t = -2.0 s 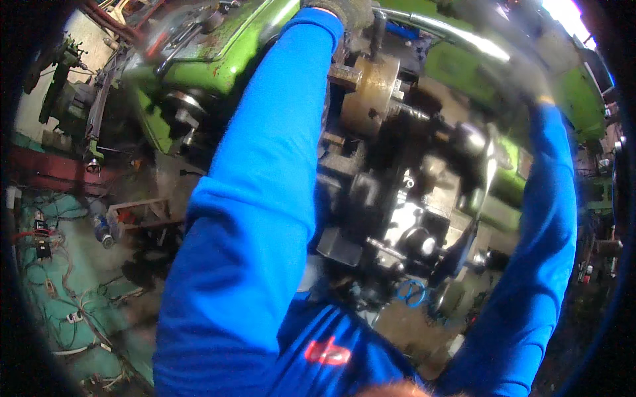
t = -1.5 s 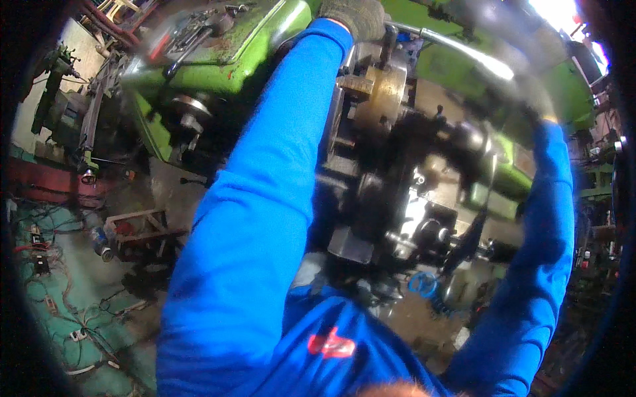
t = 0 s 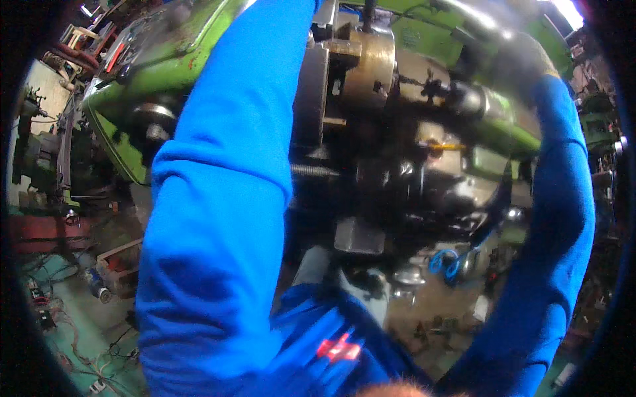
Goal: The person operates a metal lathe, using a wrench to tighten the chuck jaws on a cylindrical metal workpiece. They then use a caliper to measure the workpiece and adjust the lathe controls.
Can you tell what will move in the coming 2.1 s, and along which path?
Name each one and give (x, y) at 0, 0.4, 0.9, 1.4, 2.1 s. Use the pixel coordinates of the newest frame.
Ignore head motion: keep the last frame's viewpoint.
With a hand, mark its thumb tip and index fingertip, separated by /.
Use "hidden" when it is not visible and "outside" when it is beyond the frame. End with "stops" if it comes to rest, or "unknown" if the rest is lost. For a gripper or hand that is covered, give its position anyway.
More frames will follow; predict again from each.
T-handle chuck key: (370, 8) outside outside (198, 66) (204, 220)
left hand: outside outside outside (239, 89)/(235, 90) (230, 217)/(228, 212)
right hand: (482, 36)/(492, 30) (518, 53)/(527, 40) (477, 293)/(479, 293) (424, 289)/(427, 291) (389, 279)/(395, 281)

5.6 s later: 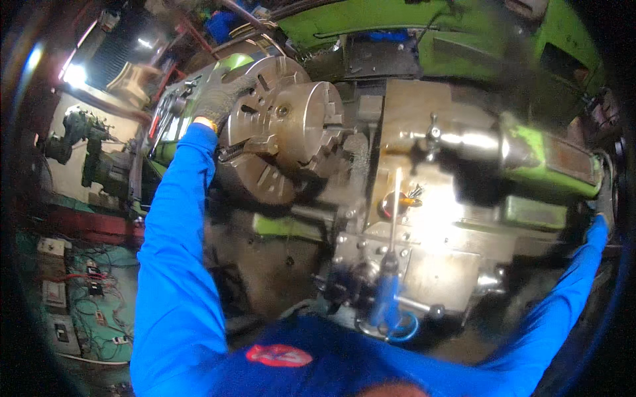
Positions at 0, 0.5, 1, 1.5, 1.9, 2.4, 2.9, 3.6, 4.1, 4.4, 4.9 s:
round steel lathe chuck: (270, 127) (262, 127) (297, 129) stops
steel tool post with lever: (363, 268) (363, 268) (363, 268) (363, 268) (363, 268) (363, 268) (363, 268) (363, 268) (363, 268) (363, 268) (403, 286)
small steel wrench: hidden hidden hidden hidden hidden (385, 283) (387, 287) (389, 292) (427, 369) (428, 388) (488, 317)
left hand: (249, 89)/(228, 70) (257, 144)/(212, 125) (284, 202)/(255, 174) (233, 190)/(232, 185) (183, 183)/(183, 179) (334, 272)/(340, 256) (383, 279)/(385, 265) (350, 290)/(352, 282) (407, 363)/(414, 355) (411, 379)/(422, 363) (400, 307)/(390, 295)

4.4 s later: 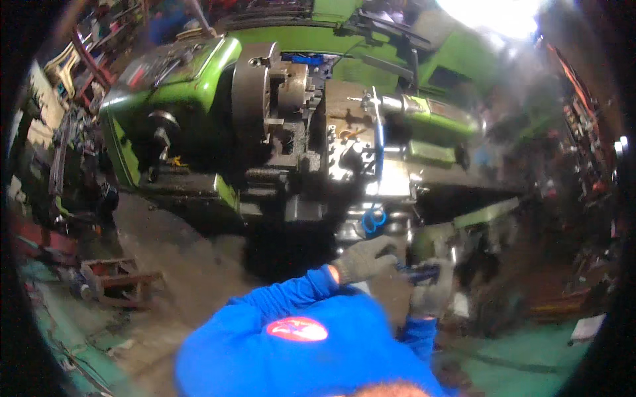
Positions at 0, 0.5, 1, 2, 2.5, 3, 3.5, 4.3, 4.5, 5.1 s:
steel tool post with lever: (350, 162) (349, 167) (348, 151) (353, 150) (353, 150) (354, 155) (351, 153) (346, 156) (344, 152) (359, 152)
small steel wrench: (415, 270) (430, 210) (434, 202) hidden hidden hidden hidden hidden hidden hidden
left hand: (395, 257)/(395, 245) (356, 185)/(346, 173) (347, 200)/(335, 193) (346, 156)/(338, 152) (341, 161)/(337, 157) (334, 155)/(331, 154) (329, 157)/(327, 155) (322, 158)/(318, 157) (319, 158)/(314, 157) (320, 127)/(314, 121)
right hand: (442, 263)/(434, 262) (439, 230)/(437, 226) (446, 205)/(442, 204) (370, 91)/(371, 89) (371, 104)/(371, 95) (368, 103)/(372, 93) (374, 103)/(377, 95) (373, 102)/(370, 94) (378, 101)/(376, 94) (388, 105)/(390, 103)

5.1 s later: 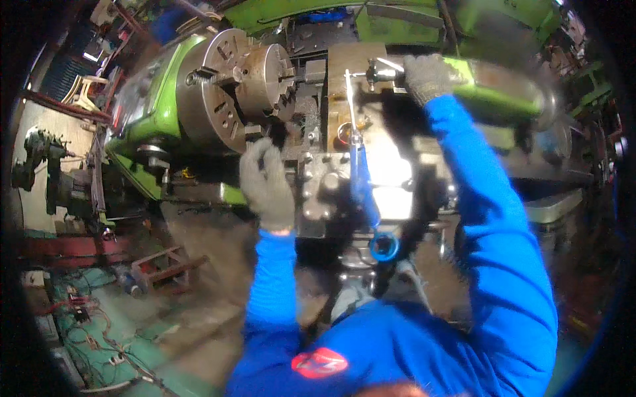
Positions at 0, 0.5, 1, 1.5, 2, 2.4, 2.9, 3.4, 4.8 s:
left hand: (279, 150)/(270, 141) (399, 80)/(397, 65) (405, 74)/(397, 69) (403, 82)/(393, 71) (385, 62)/(383, 57) (287, 85)/(279, 80) (312, 162)/(300, 155) (312, 143)/(310, 145) (343, 194)/(319, 188)
right hand: (408, 74)/(413, 69) (408, 72)/(409, 67) (413, 73)/(406, 60) (402, 48)/(396, 41) (395, 42)/(391, 38) (382, 52)/(382, 48) (379, 55)/(379, 47) (444, 100)/(441, 88) (450, 136)/(436, 135)

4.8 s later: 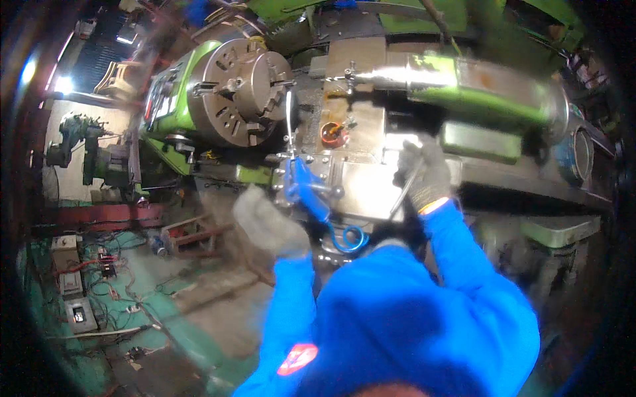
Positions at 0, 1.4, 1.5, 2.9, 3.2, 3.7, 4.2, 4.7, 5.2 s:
small steel wrench: (405, 191) (418, 129) (416, 126) (383, 66) (384, 68) (376, 71) (376, 84) (370, 92) (361, 97)
left hand: (286, 193)/(269, 187) (275, 176)/(267, 171) (275, 172)/(270, 169) (296, 169)/(289, 181) (298, 174)/(289, 180) (289, 185)/(278, 185) (294, 180)/(285, 182) (300, 180)/(291, 181) (300, 180)/(291, 176)
right hand: (427, 141)/(417, 138) (380, 130)/(379, 137) (375, 128)/(374, 137) (353, 103)/(355, 97) (356, 101)/(358, 98) (348, 103)/(353, 100) (352, 109)/(354, 105) (356, 105)/(364, 102) (355, 102)/(359, 105)

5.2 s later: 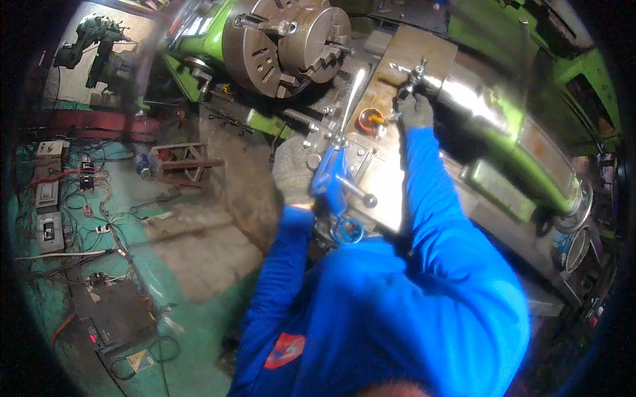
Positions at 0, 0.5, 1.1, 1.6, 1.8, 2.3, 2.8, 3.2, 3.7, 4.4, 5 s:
small steel wrench: (407, 91) (411, 88) (414, 89) (407, 89) (416, 89) (442, 71) (410, 95) (410, 92) (414, 93) (402, 92) (409, 94)
right hand: (401, 94)/(401, 97) (402, 95)/(408, 97) (404, 95)/(408, 93) (398, 92)/(402, 92) (401, 92)/(404, 86) (403, 94)/(406, 82) (406, 94)/(409, 90) (407, 95)/(408, 97) (404, 95)/(408, 92) (400, 92)/(399, 94) (401, 94)/(405, 95)

